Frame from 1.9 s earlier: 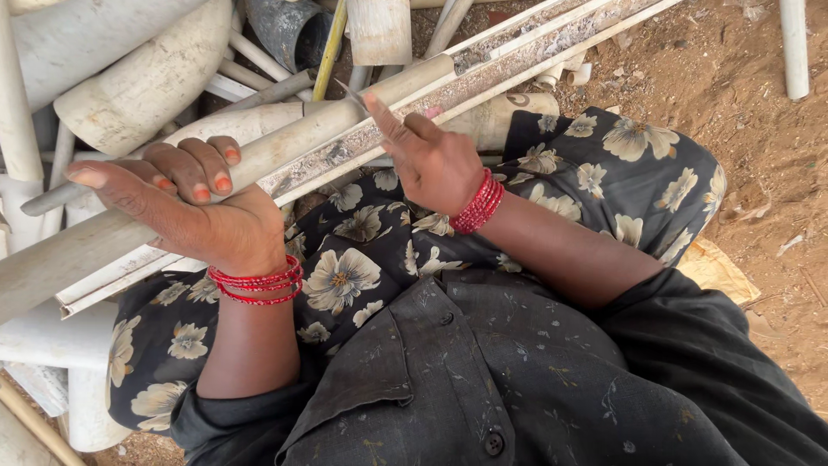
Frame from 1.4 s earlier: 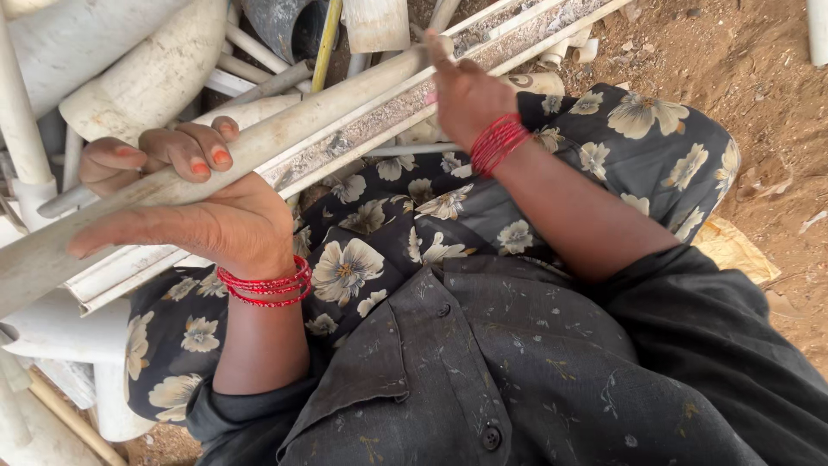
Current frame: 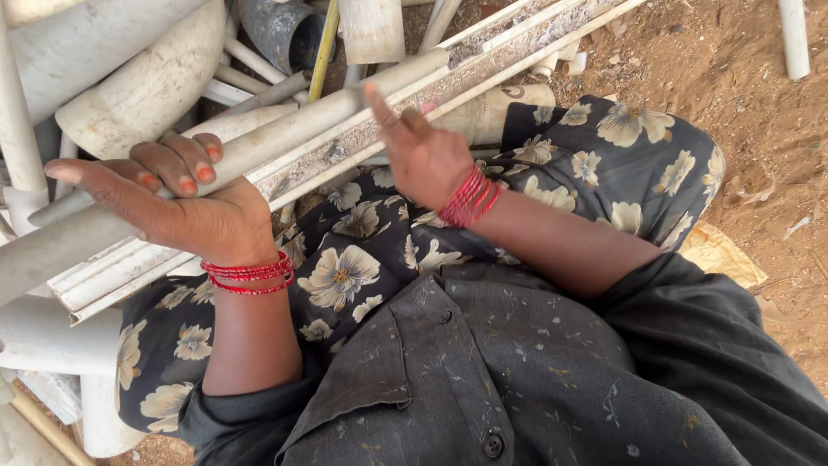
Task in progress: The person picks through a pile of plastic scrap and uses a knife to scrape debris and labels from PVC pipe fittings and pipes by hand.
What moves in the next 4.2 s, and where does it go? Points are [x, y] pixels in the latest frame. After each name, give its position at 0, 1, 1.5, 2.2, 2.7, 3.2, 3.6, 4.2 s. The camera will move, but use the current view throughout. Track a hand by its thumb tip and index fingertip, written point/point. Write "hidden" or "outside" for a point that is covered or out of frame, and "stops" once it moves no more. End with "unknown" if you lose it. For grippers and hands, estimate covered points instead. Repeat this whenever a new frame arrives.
long grey PVC pipe: [220, 163] [278, 158] [269, 169] [280, 141] [271, 154] [261, 159] [258, 153] [255, 185]
small knife: [364, 93] [447, 42] [448, 52] [450, 50] [445, 55] [444, 56] [428, 69] [403, 67]
left hand: [57, 183]/[144, 182] [307, 82]/[327, 118] [326, 81]/[343, 113] [321, 105]/[327, 76] [228, 123]/[276, 145] [322, 79]/[336, 108] [288, 90]/[309, 113] [314, 111]/[329, 134]
right hand: [394, 138]/[385, 86] [458, 88]/[446, 32] [455, 85]/[452, 30] [460, 85]/[455, 31] [453, 91]/[453, 37] [449, 85]/[446, 35] [442, 102]/[432, 47] [423, 114]/[412, 63]

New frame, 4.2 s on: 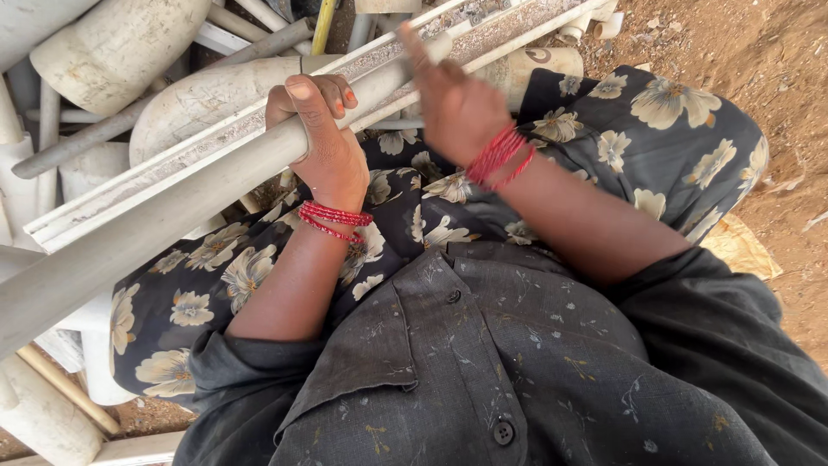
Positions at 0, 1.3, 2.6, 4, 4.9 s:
long grey PVC pipe: [230, 175] [213, 177] [164, 168] [118, 283] [108, 260]
small knife: [400, 36] [418, 31] [396, 54] [405, 60] [456, 18]
left hand: [296, 93]/[315, 115] [248, 93]/[279, 104] [234, 98]/[260, 108] [296, 100]/[330, 124] [301, 79]/[327, 113]
right hand: [421, 91]/[410, 33] [427, 64]/[411, 6] [413, 91]/[397, 34] [427, 104]/[407, 43] [459, 58]/outside

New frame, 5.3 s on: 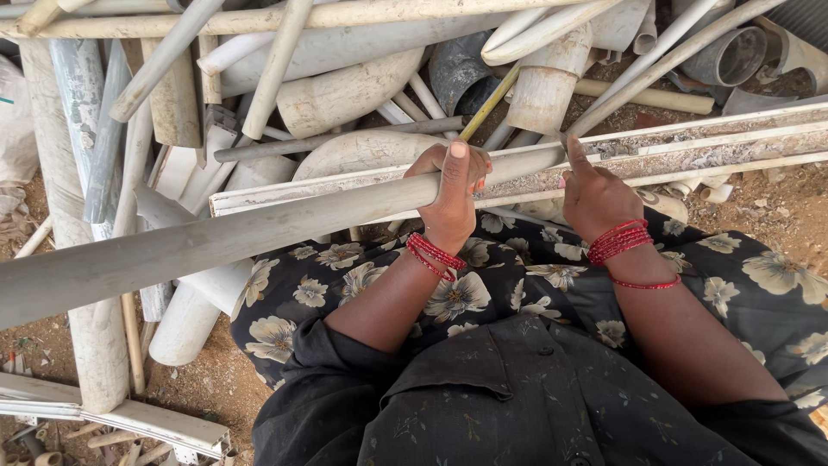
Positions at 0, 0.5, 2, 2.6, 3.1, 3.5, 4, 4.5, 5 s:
long grey PVC pipe: [298, 220] [293, 213] [359, 189] [401, 174] [427, 207] [409, 196] [403, 186] [396, 186] [397, 175]
small knife: [567, 146] [561, 147] [509, 137] [568, 143] [531, 141] [513, 147] [526, 141] [558, 136] [572, 143]
left hand: [457, 148]/[461, 178] [447, 140]/[454, 171] [415, 135]/[425, 163] [409, 128]/[417, 148] [502, 194]/[484, 202] [458, 151]/[453, 186] [445, 138]/[446, 167] [436, 138]/[444, 152] [438, 135]/[448, 150]
right hand: [564, 177]/[568, 129] [556, 177]/[560, 129] [520, 188]/[524, 143] [560, 173]/[576, 127] [535, 186]/[553, 137] [530, 189]/[543, 142] [526, 184]/[539, 144] [554, 169]/[570, 121] [552, 163]/[552, 148]

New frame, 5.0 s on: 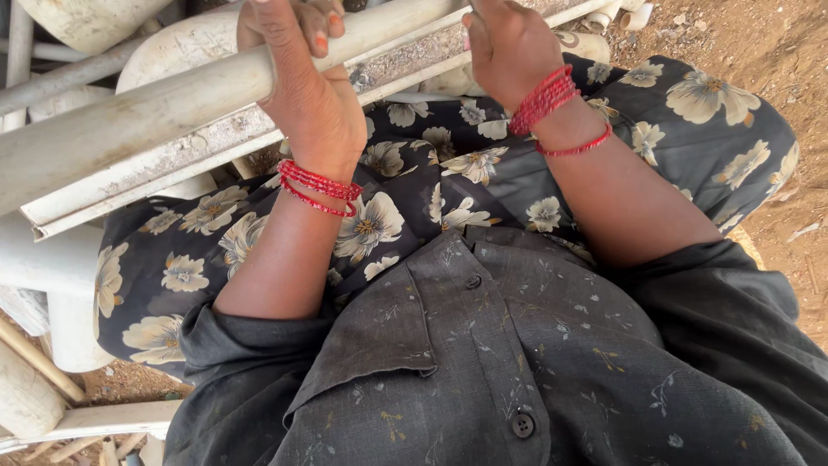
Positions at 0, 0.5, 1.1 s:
long grey PVC pipe: [226, 84] [231, 77] [257, 53]
small knife: outside [501, 3] hidden
left hand: [265, 3]/[298, 29] [279, 3]/[297, 18] outside
right hand: [458, 28]/[453, 4] [480, 1]/outside outside

